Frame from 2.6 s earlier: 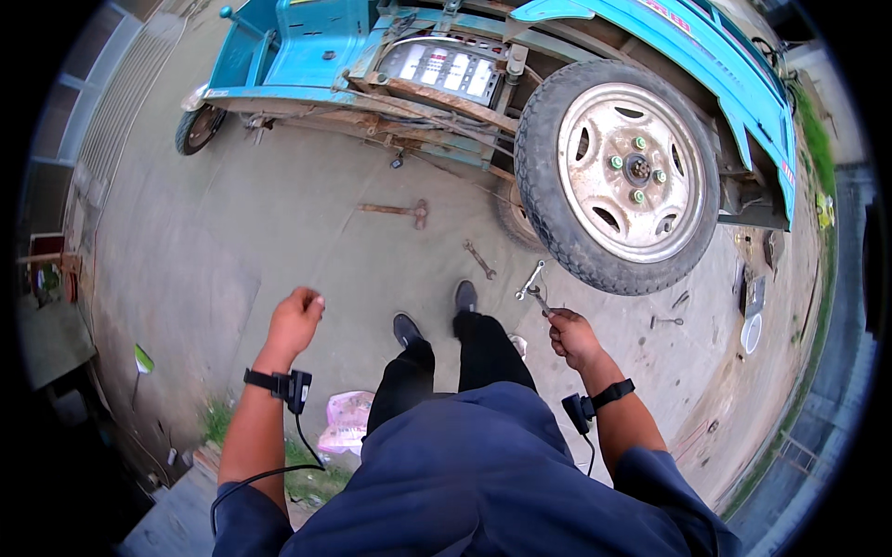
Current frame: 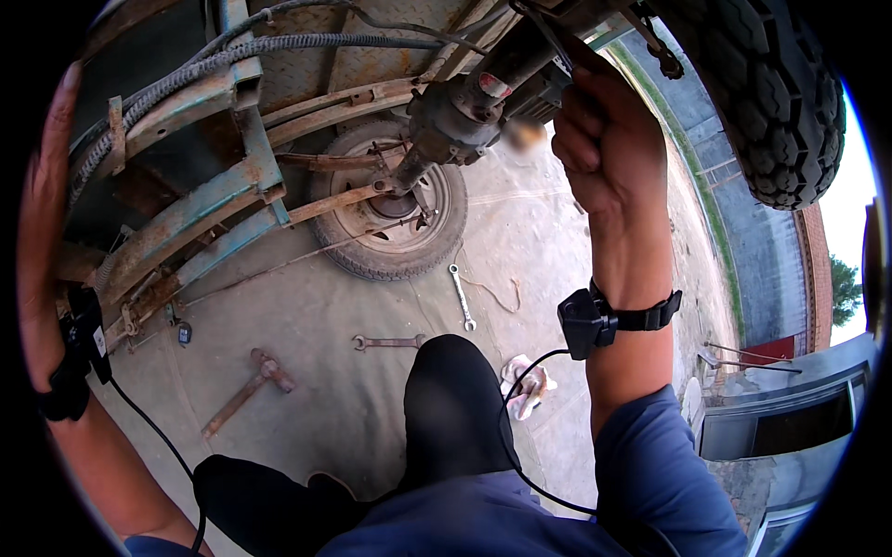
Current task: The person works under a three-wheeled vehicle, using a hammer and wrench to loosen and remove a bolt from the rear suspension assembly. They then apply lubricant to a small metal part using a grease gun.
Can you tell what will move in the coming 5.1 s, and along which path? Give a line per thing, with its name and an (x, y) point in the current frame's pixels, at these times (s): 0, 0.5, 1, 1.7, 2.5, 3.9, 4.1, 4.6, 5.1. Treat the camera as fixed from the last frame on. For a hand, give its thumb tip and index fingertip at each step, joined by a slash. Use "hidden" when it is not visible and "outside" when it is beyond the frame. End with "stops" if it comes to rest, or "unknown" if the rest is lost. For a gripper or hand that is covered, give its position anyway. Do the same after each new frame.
wooden-handled hammer: (248, 390) (248, 390) (248, 390) (259, 388) (353, 174) (421, 67) (438, 90) (438, 66) (415, 61)
small silver open-end wrench: (548, 38) (565, 44) (553, 26) (550, 25) (538, 20) hidden hidden hidden (536, 29)
right hand: (583, 71)/(555, 42) (603, 54)/(571, 37) (597, 52)/(576, 41) (574, 58)/(573, 43) (563, 62)/(552, 42) (561, 65)/(531, 54) (557, 69)/(533, 62) (551, 65)/(535, 74) (559, 64)/(529, 63)

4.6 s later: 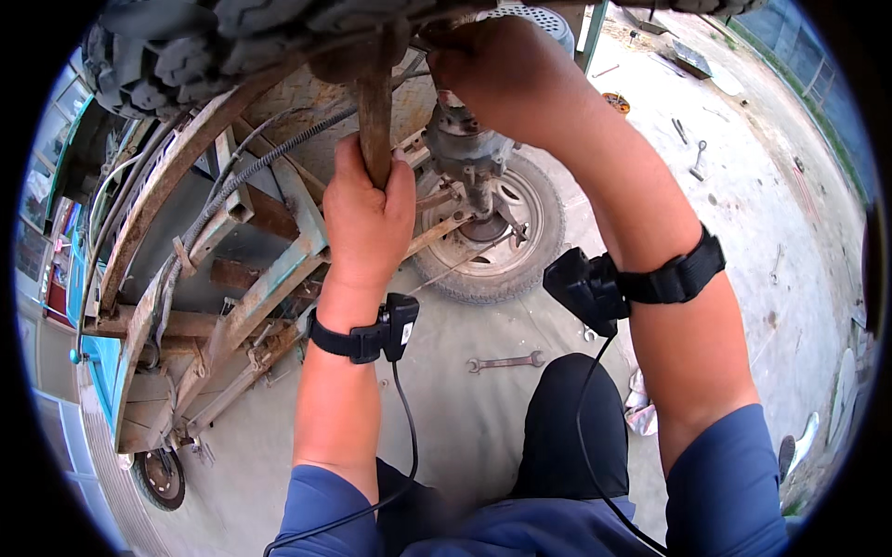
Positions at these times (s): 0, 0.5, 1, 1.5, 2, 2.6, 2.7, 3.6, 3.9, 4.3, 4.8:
wooden-handled hammer: (374, 118) (349, 127) (361, 129) (341, 129) (391, 133) (359, 133) (342, 130) (347, 302) (359, 389) (355, 433) (363, 441)
small silver open-end wrench: hidden (401, 40) (418, 46) (411, 46) (415, 50) (421, 55) (416, 50) (459, 202) (536, 299) (604, 369) (601, 375)
left hand: (394, 159)/(373, 145) (387, 159)/(366, 150) (383, 166)/(363, 158) (362, 168)/(342, 155) (385, 171)/(366, 150) (371, 175)/(347, 162) (370, 179)/(349, 166) (334, 334)/(325, 320) (342, 405)/(336, 395) (340, 437)/(340, 429) (347, 444)/(350, 439)
right hand: (438, 59)/(449, 72) (442, 54)/(433, 69) (438, 53)/(432, 69) (430, 64)/(441, 65) (444, 79)/(450, 84) (434, 77)/(442, 74) (432, 79)/(441, 75) (483, 207)/(479, 202) (544, 296)/(543, 293) (606, 359)/(613, 361) (475, 250)/(469, 247)

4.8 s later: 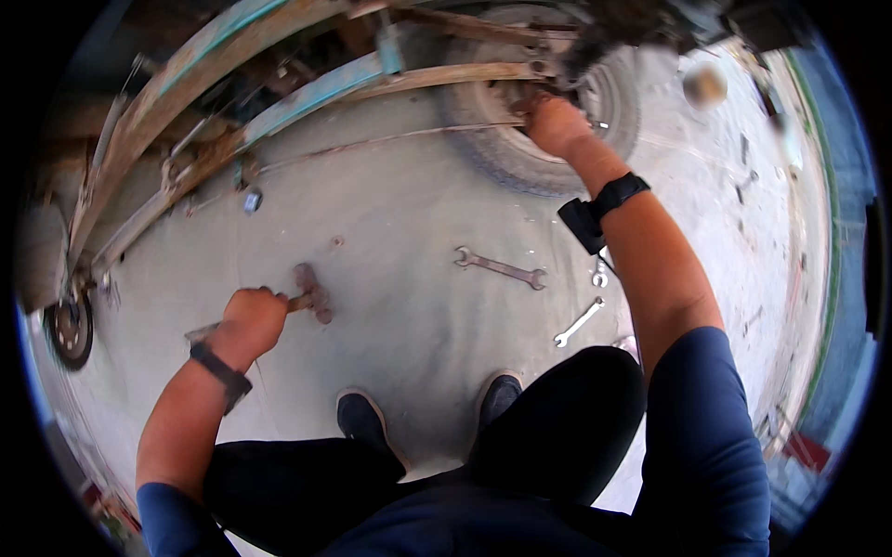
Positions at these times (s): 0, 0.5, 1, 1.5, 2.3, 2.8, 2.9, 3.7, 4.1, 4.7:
wooden-handled hammer: (288, 305) (295, 306) (296, 307) (301, 308) (311, 300) (287, 320) stops
rusty metal bolt: hidden hidden hidden hidden (374, 260) (285, 343) (261, 399) hidden hidden hidden
small hex nut: (337, 241) (337, 241) (337, 241) (337, 241) (343, 247) (214, 340) (178, 389) hidden hidden hidden
left hand: (270, 315)/(276, 307) (272, 322)/(277, 315) (274, 320)/(279, 313) (275, 322)/(280, 314) (278, 322)/(283, 316) (266, 359)/(260, 326) (240, 399)/(228, 355) unknown
right hand: (536, 119)/(524, 112) (523, 106)/(517, 104) (521, 103)/(522, 102) (532, 108)/(529, 99) (352, 254)/(357, 239) (249, 315)/(253, 338) (218, 356)/(224, 381) unknown

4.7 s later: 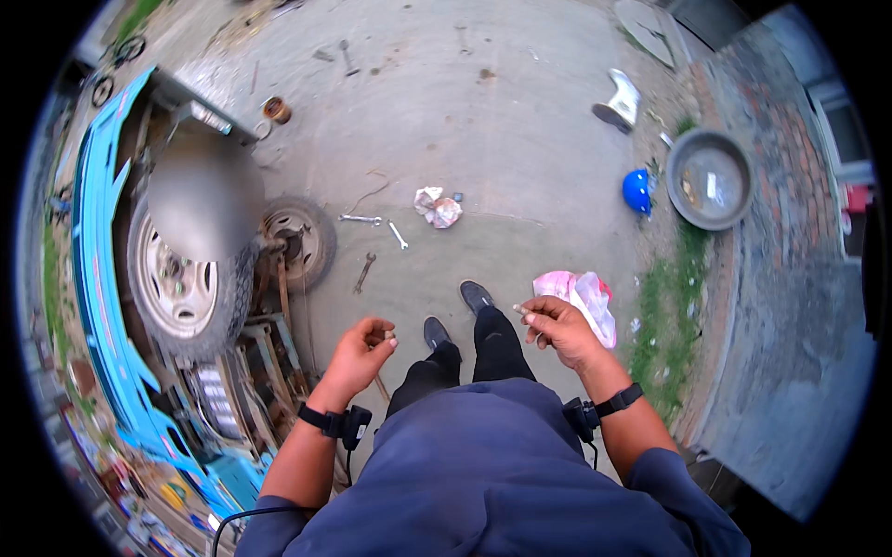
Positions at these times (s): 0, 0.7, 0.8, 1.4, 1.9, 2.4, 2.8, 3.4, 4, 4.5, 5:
rusty metal bolt: (524, 311) (543, 359) (551, 358) (575, 292) (494, 173) (503, 70) outside outside outside outside outside
small hex nut: (389, 336) (431, 334) (443, 328) (459, 248) (475, 168) (488, 65) outside outside outside outside outside
left hand: (395, 340)/(392, 330) (427, 338)/(424, 327) (437, 334)/(434, 322) (480, 293)/(474, 292) (474, 176)/(478, 184) (490, 80)/(486, 82) outside outside outside outside outside
right hand: (530, 314)/(521, 309) (546, 363)/(540, 359) (555, 363)/(549, 359) (575, 300)/(570, 293) (494, 179)/(489, 172) (502, 70)/(496, 72) outside outside outside outside outside

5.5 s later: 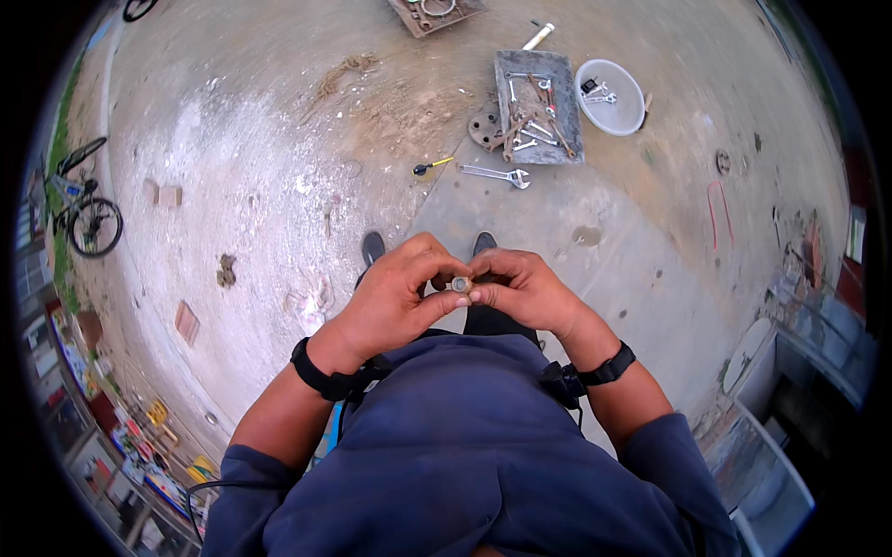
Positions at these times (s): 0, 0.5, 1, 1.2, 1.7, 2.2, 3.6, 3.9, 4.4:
rusty metal bolt: (466, 285) (369, 236) (393, 281) (420, 280) (437, 233) (456, 226) (464, 210) stops
small hex nut: (460, 284) (364, 229) (391, 278) (419, 277) (439, 234) (463, 230) (466, 208) stops
oil spray bottle with yellow nozzle: (422, 171) (422, 171) (422, 171) (422, 171) (422, 171) (422, 171) (410, 192) stops
left hand: (464, 301)/(466, 275) (359, 247)/(359, 218) (361, 274)/(359, 249) (356, 247)/(356, 228) (388, 180)/(393, 165) (407, 181)/(424, 157) (406, 203)/(424, 192) stops
right hand: (471, 294)/(461, 279) (363, 242)/(376, 230) (382, 281)/(397, 276) (408, 276)/(422, 275) (430, 232)/(441, 231) (451, 227)/(462, 225) (457, 209)/(467, 207) stops

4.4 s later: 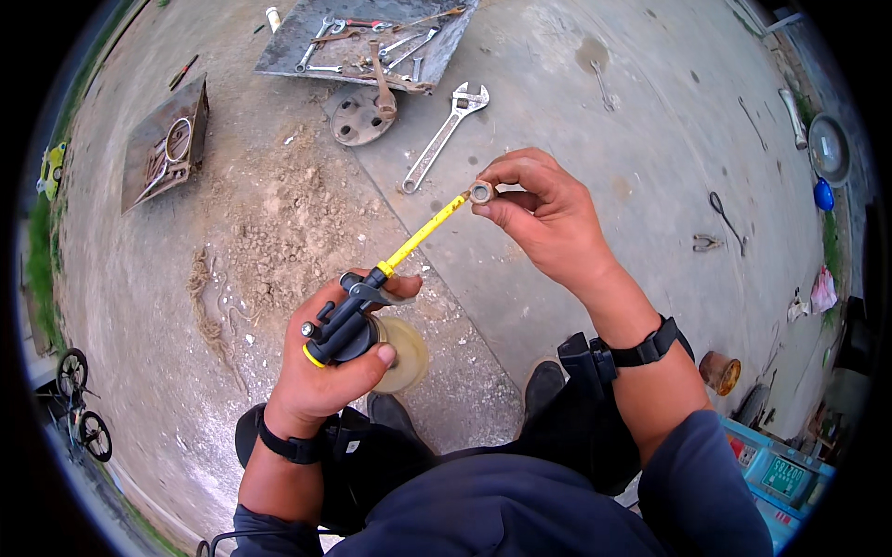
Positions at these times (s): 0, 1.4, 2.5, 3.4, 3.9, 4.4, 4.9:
rusty metal bolt: (488, 195) (479, 192) (474, 188) (465, 188) stops
small hex nut: (481, 192) (466, 196) (461, 191) (454, 188) stops
oil spray bottle with yellow nozzle: (360, 329) (366, 327) (365, 316) (359, 308) stops
left hand: (388, 353)/(392, 281) (389, 346)/(388, 281) (385, 338)/(384, 276) (381, 330)/(377, 270) (379, 329)/(374, 270) stops
right hand: (486, 207)/(482, 185) (472, 209)/(473, 186) (466, 206)/(469, 184) (458, 202)/(457, 179) stops

